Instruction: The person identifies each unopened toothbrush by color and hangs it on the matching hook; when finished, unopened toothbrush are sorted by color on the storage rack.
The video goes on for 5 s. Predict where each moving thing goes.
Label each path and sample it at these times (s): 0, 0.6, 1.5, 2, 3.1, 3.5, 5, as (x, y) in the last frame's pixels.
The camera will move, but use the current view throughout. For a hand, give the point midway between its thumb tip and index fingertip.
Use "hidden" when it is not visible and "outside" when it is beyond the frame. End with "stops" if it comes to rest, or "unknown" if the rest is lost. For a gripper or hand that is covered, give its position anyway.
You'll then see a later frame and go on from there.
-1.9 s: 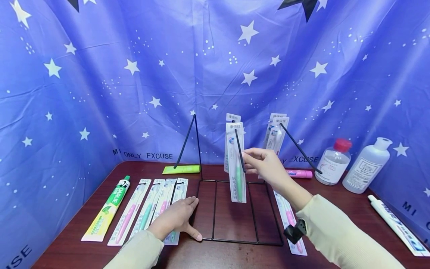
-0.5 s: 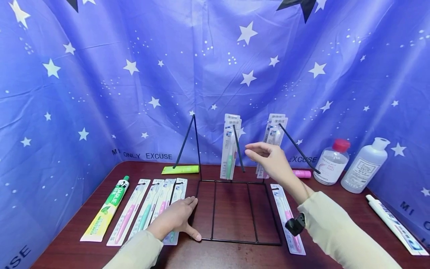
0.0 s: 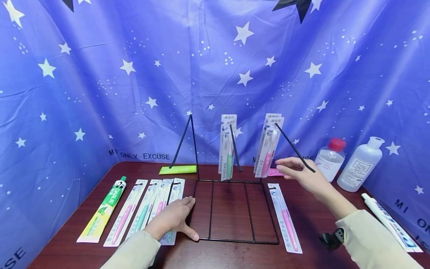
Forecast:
packaged pink toothbrush: (285, 216) (285, 216) (285, 215) (288, 216) (311, 204) (322, 199) (303, 201)
right hand: (281, 166) (292, 192) (286, 200) (286, 201) (319, 188) (336, 187) (314, 188)

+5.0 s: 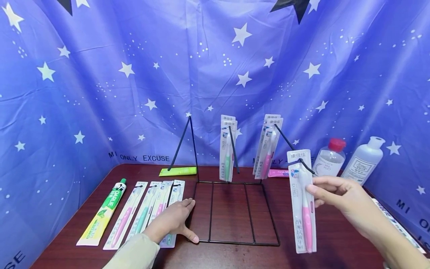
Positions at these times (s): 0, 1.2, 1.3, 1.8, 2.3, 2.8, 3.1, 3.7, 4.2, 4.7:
packaged pink toothbrush: (303, 203) (272, 158) (270, 157) (270, 154) stops
right hand: (314, 189) (282, 152) (281, 151) (282, 151) (295, 161) (294, 187) (284, 206) (274, 225) stops

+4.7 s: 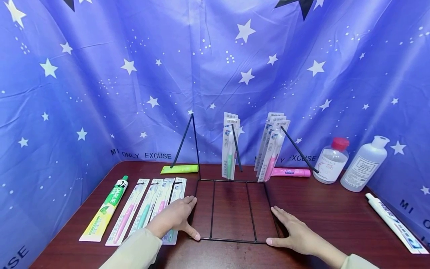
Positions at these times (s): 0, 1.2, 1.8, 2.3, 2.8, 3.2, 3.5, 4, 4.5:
left hand: (199, 219) (156, 183) (133, 191) (133, 199) (134, 205) (134, 204) (132, 203) (128, 202) (128, 195)

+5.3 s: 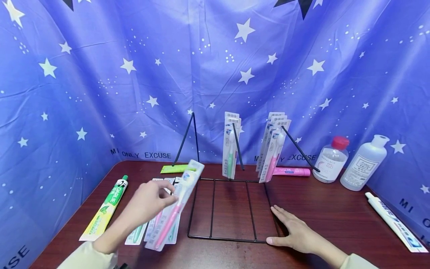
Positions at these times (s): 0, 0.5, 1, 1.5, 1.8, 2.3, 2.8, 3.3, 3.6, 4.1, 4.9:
packaged pink toothbrush: (175, 205) (231, 220) (283, 217) (299, 208) (296, 205) (289, 186) (281, 166) (279, 159) (276, 156) stops
left hand: (179, 198) (232, 221) (278, 223) (299, 210) (297, 205) (290, 186) (283, 164) (280, 157) (277, 156) (274, 162) (239, 187)

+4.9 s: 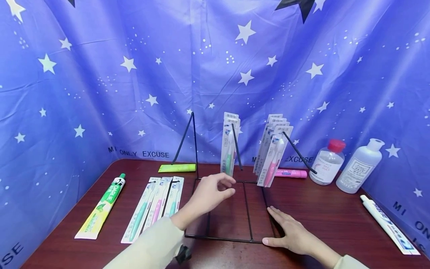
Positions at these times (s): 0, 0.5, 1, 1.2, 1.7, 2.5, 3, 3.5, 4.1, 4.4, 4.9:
packaged green toothbrush: (142, 209) (142, 209) (142, 209) (142, 209) (142, 209) (141, 209) (136, 208) (135, 207) (145, 194) (164, 196) (205, 209)
left hand: (237, 187) (180, 181) (146, 191) (142, 200) (143, 206) (142, 208) (139, 206) (136, 202) (147, 189) (167, 189) (206, 209)

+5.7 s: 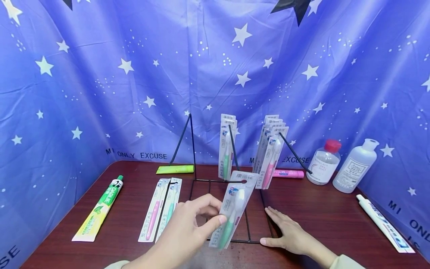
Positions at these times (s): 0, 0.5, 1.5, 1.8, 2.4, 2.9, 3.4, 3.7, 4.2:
packaged green toothbrush: (233, 211) (231, 202) (227, 166) (226, 160) (226, 154) stops
left hand: (229, 218) (230, 206) (227, 167) (227, 161) (224, 159) (194, 169) (157, 187) (154, 199) (155, 202)

